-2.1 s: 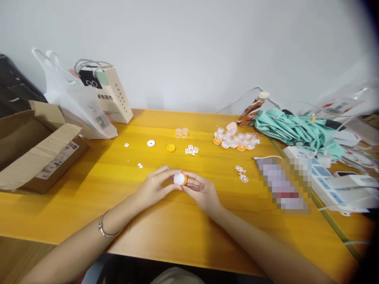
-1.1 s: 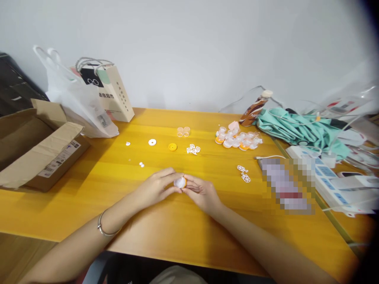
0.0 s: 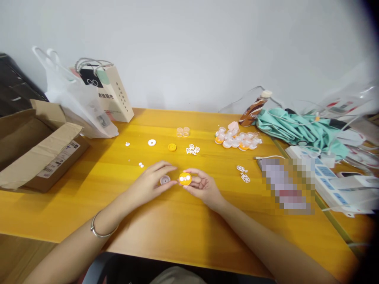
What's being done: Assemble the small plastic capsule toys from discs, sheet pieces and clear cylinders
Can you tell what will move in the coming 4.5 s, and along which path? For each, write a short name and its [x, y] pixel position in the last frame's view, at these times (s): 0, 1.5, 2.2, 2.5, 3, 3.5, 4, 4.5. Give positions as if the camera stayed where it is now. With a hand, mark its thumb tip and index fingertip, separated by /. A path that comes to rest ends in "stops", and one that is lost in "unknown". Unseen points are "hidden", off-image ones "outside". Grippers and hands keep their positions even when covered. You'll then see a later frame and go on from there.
white round plastic cap: [165, 181] [167, 180] [166, 179] [173, 175] [176, 173] [178, 179] stops
yellow round base with gears: [185, 178] [180, 183] [187, 173] [186, 175] [185, 178] [185, 180] [184, 183] [180, 184]
left hand: [173, 183]/[178, 171] [179, 182]/[174, 177] [167, 183]/[172, 178] [172, 178]/[176, 167] [175, 180]/[177, 169] [177, 184]/[180, 174] [180, 187]/[183, 179] [180, 186]/[185, 176]
right hand: [184, 187]/[184, 173] [182, 183]/[181, 178] [186, 179]/[187, 168] [185, 183]/[186, 170] [184, 185]/[185, 173] stops

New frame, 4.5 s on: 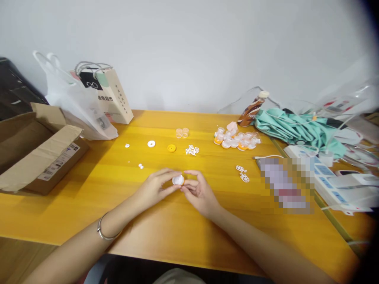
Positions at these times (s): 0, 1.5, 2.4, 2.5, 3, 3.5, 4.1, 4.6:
white patterned sheet piece with stem: [240, 169] [204, 163] [179, 173] [180, 172] [179, 172] [180, 175] [181, 180] [180, 181]
small white patterned sheet piece: [197, 150] [197, 150] [197, 150] [197, 150] [200, 151] [187, 173] [186, 180] [182, 181]
left hand: [179, 186]/[184, 177] [182, 185]/[183, 164] [175, 175]/[177, 173] [176, 175]/[177, 174] [175, 175]/[176, 173] [176, 177]/[177, 175] [178, 182]/[181, 181] [177, 182]/[178, 183]
right hand: [182, 187]/[184, 174] [206, 164]/[210, 163] [202, 151]/[201, 150] [199, 149]/[198, 144] [200, 149]/[203, 150] [187, 175]/[188, 171] [186, 182]/[186, 178] [188, 185]/[183, 183]

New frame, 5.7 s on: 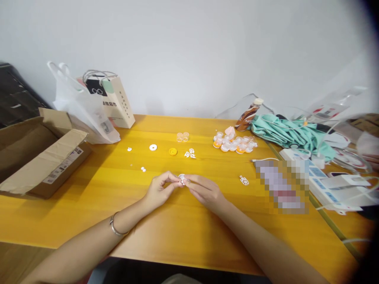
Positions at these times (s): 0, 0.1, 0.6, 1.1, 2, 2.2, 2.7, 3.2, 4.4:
white patterned sheet piece with stem: [182, 182] [182, 182] [184, 181] [185, 177] [186, 168] [191, 159] [193, 151] [191, 149] [193, 165]
small white patterned sheet piece: [192, 155] [192, 155] [192, 155] [192, 155] [201, 153] [209, 138] [200, 149] [198, 148] [198, 166]
left hand: [181, 183]/[179, 184] [180, 183]/[179, 184] [180, 183]/[181, 180] [177, 180]/[180, 180] [178, 172]/[179, 170] [181, 163]/[183, 161] [183, 155]/[186, 155] [186, 152]/[185, 152] [184, 166]/[190, 167]
right hand: [192, 188]/[183, 183] [192, 188]/[183, 183] [190, 185]/[183, 180] [194, 163]/[194, 161] [206, 153]/[208, 148] [214, 141]/[211, 129] [206, 154]/[203, 144] [202, 153]/[201, 144] [206, 173]/[203, 164]

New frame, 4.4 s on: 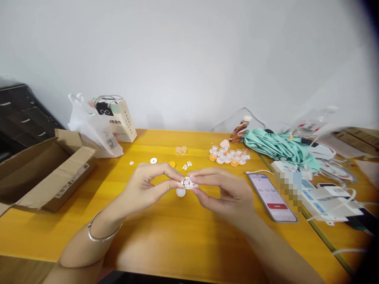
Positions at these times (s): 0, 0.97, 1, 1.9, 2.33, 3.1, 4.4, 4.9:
white round plastic cap: [181, 192] [181, 192] [181, 192] [181, 191] [180, 181] [185, 183] [183, 172] [183, 183]
yellow round base with gears: hidden hidden hidden [182, 196] [180, 186] hidden hidden hidden
white patterned sheet piece with stem: [186, 183] [185, 183] [185, 183] [187, 165] [185, 170] [186, 178] [183, 170] [183, 181]
left hand: [179, 183]/[184, 185] [181, 181]/[181, 182] [181, 181]/[181, 182] [180, 203]/[182, 186] [184, 189]/[182, 181] [186, 190]/[186, 179] [180, 181]/[180, 169] [180, 153]/[181, 146]
right hand: [196, 189]/[192, 184] [198, 193]/[187, 186] [198, 193]/[187, 187] [187, 167]/[187, 162] [185, 170]/[183, 167] [190, 178]/[184, 174] [181, 177]/[181, 169] [182, 187]/[181, 178]

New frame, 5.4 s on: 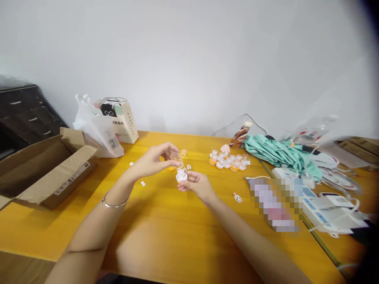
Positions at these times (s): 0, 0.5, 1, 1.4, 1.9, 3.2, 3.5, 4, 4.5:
white round plastic cap: [182, 177] [182, 182] [183, 179] [182, 179] [186, 178] [183, 179] [184, 179] [182, 185] [181, 185]
clear plastic cylinder: [176, 159] [178, 171] [181, 174] [183, 171] [187, 170] [183, 172] [183, 172] [182, 176] [181, 177]
left hand: [178, 164]/[178, 156] [181, 180]/[184, 168] [184, 179]/[178, 173] [182, 171]/[188, 164] [184, 171]/[189, 153] [185, 179]/[191, 172] [184, 181]/[189, 172] [181, 182]/[190, 178] [176, 191]/[191, 181]
right hand: [180, 183]/[178, 174] [179, 192]/[177, 176] [177, 188]/[178, 174] [181, 183]/[177, 178] [185, 181]/[179, 175] [182, 183]/[178, 179] [182, 186]/[178, 180] [184, 189]/[180, 190] [184, 187]/[178, 188]

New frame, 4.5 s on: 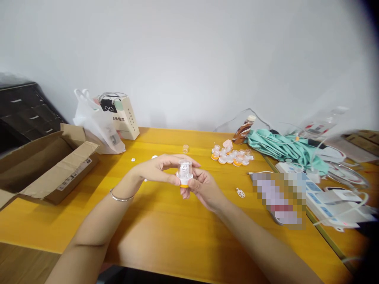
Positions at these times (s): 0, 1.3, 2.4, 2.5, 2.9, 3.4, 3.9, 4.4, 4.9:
white round plastic cap: [185, 179] [183, 176] [193, 167] [201, 162] [202, 150] [204, 150] [206, 150] stops
yellow round base with gears: [184, 185] [182, 183] hidden hidden hidden hidden hidden [207, 154] [207, 154]
clear plastic cylinder: [185, 170] [183, 168] [193, 164] [201, 159] [202, 147] [204, 147] [206, 148] stops
small white plastic gear: [133, 159] [133, 159] [133, 159] [133, 159] hidden hidden hidden hidden [183, 192]
left hand: [180, 185]/[194, 175] [179, 182]/[192, 175] [191, 175]/[193, 161] [188, 174]/[189, 161] [135, 154]/[137, 152] [133, 159]/[137, 158] [134, 158]/[136, 159] [179, 193]/[183, 195] [183, 194]/[187, 192]
right hand: [188, 181]/[182, 182] [184, 180]/[176, 177] [191, 167]/[193, 164] [198, 161]/[199, 158] [203, 149]/[203, 145] [206, 150]/[206, 148] [201, 152]/[203, 142] [193, 186]/[184, 180] [187, 198]/[181, 183]

